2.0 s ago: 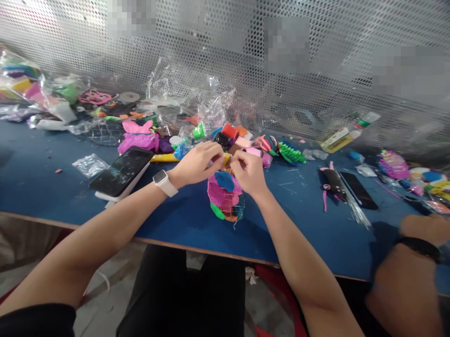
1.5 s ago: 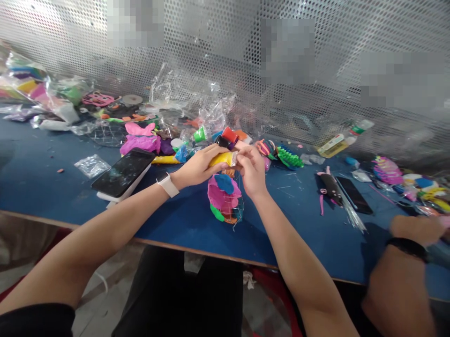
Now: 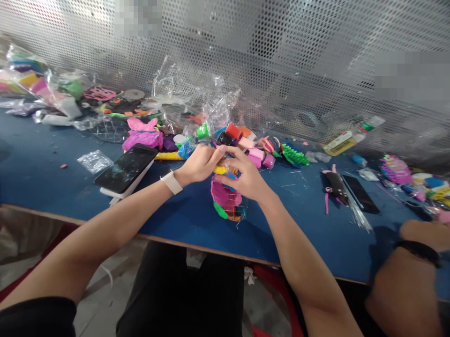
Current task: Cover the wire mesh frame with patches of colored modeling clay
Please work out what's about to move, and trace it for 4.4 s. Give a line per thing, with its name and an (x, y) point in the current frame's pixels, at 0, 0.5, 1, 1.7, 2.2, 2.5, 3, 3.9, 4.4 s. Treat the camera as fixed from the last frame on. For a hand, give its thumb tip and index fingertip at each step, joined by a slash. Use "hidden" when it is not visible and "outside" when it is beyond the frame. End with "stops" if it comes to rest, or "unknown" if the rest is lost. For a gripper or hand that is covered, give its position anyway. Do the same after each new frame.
yellow clay patch: hidden hidden (239, 159) (232, 167) (284, 150) hidden hidden (238, 154) (235, 154)
yellow clay in clear plastic wrapper: (219, 168) (222, 163) (220, 158) (218, 163) (211, 160) (214, 154) hidden hidden (215, 156)
left hand: (229, 143)/(214, 167) (225, 141)/(212, 161) (221, 139)/(217, 157) (227, 145)/(217, 167) (213, 139)/(212, 144) (215, 155)/(213, 150) (229, 161)/(230, 163) (233, 159)/(237, 152) (237, 154)/(233, 154)
right hand: (212, 179)/(214, 170) (233, 159)/(234, 170) (228, 158)/(228, 159) (217, 166)/(217, 163) (291, 133)/(289, 137) (264, 141)/(260, 169) (237, 155)/(233, 144) (232, 157)/(234, 146) (240, 149)/(232, 149)

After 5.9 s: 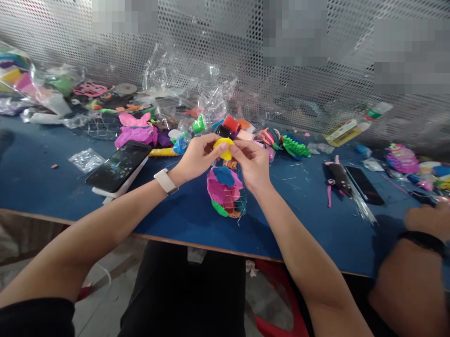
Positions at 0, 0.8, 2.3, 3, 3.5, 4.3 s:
yellow clay patch: (224, 148) (226, 144) (229, 150) (225, 160) (220, 154) (222, 150)
left hand: (233, 145)/(226, 150) (231, 150)/(221, 159) (225, 171)/(245, 173) (222, 152)/(222, 155) (226, 148)/(210, 160) (220, 152)/(220, 153)
right hand: (229, 146)/(229, 144) (232, 142)/(227, 148) (237, 139)/(230, 150) (225, 149)/(222, 153) (220, 153)/(217, 141) (224, 149)/(226, 136)

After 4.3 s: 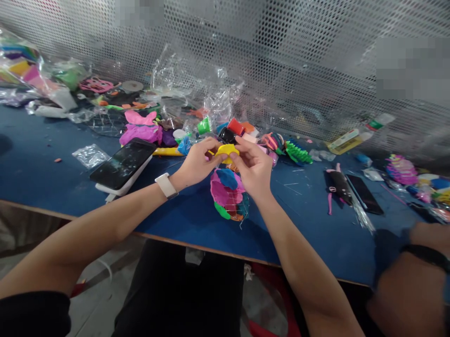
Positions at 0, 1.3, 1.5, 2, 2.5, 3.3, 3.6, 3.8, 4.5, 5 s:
wire mesh frame with colored clay patches: (230, 195) (230, 195) (230, 195) (230, 195) (230, 195) (232, 196) (235, 185) (225, 165) stops
yellow clay patch: (227, 153) (223, 150) (222, 150) (218, 149) (223, 151) (258, 190) (263, 184) (250, 160) (239, 173) (225, 179)
left hand: (225, 155)/(224, 156) (230, 152)/(224, 157) (228, 150)/(222, 156) (229, 146)/(220, 153) unknown
right hand: (230, 152)/(232, 139) (231, 150)/(229, 149) (229, 152)/(229, 148) (222, 158)/(226, 150) (225, 154)/(228, 150) (264, 177)/(256, 179) (275, 173)/(265, 174) (263, 148)/(253, 151) (230, 167)/(231, 160) (221, 174)/(220, 166)

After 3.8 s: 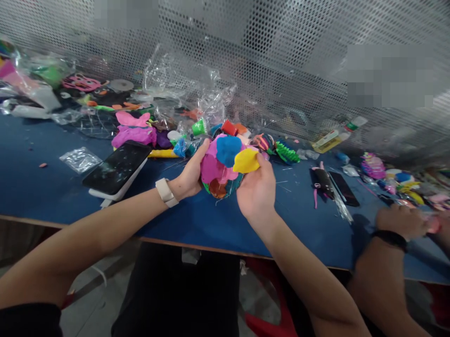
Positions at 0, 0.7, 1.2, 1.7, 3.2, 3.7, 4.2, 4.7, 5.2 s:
yellow clay patch: (246, 161) (237, 174) (223, 179) (224, 179) (226, 178) (224, 179) (224, 174) (225, 174) (228, 170)
right hand: (259, 150)/(248, 152) (228, 169)/(229, 162) (219, 175)/(218, 167) (219, 175)/(218, 168) (224, 167)/(225, 169) (224, 169)/(218, 165) (234, 163)/(230, 163) (235, 164)/(237, 162) (234, 157)/(227, 150)

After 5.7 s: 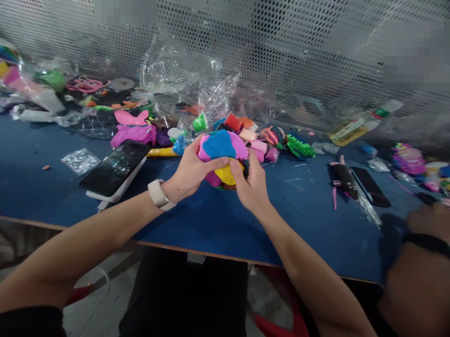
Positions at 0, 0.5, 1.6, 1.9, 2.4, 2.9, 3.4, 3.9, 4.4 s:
wire mesh frame with colored clay patches: (223, 160) (221, 160) (229, 149) (233, 149) (233, 150) (232, 149) (230, 150) (232, 153) (237, 156)
yellow clay patch: (227, 172) (225, 173) (231, 156) (234, 154) (234, 155) (231, 155) (228, 157) (229, 163) (232, 168)
left hand: (235, 158)/(220, 143) (235, 159)/(218, 144) (230, 151)/(230, 138) (233, 158)/(232, 133) (229, 164)/(234, 137) (234, 160)/(232, 140) (233, 156)/(230, 139) (233, 152)/(232, 143) (234, 153)/(236, 143)
right hand: (231, 160)/(231, 149) (236, 161)/(227, 147) (223, 164)/(232, 143) (226, 162)/(234, 143) (232, 157)/(236, 138) (242, 152)/(235, 135) (238, 155)/(235, 136) (238, 154)/(233, 134) (236, 155)/(238, 136)

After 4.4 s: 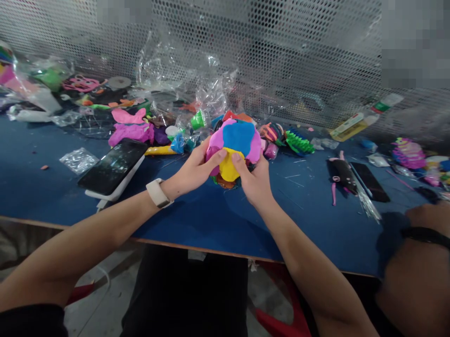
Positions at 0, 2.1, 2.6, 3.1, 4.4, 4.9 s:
wire mesh frame with colored clay patches: (234, 153) (232, 155) (231, 161) (229, 166) (219, 178) (218, 177)
left hand: (231, 149)/(233, 140) (232, 171)/(234, 131) (232, 172)/(243, 137) (235, 172)/(242, 162) (224, 143)/(215, 159) (217, 136)/(218, 152)
right hand: (233, 152)/(235, 133) (243, 148)/(231, 141) (252, 144)/(226, 135) (250, 143)/(218, 144) unknown

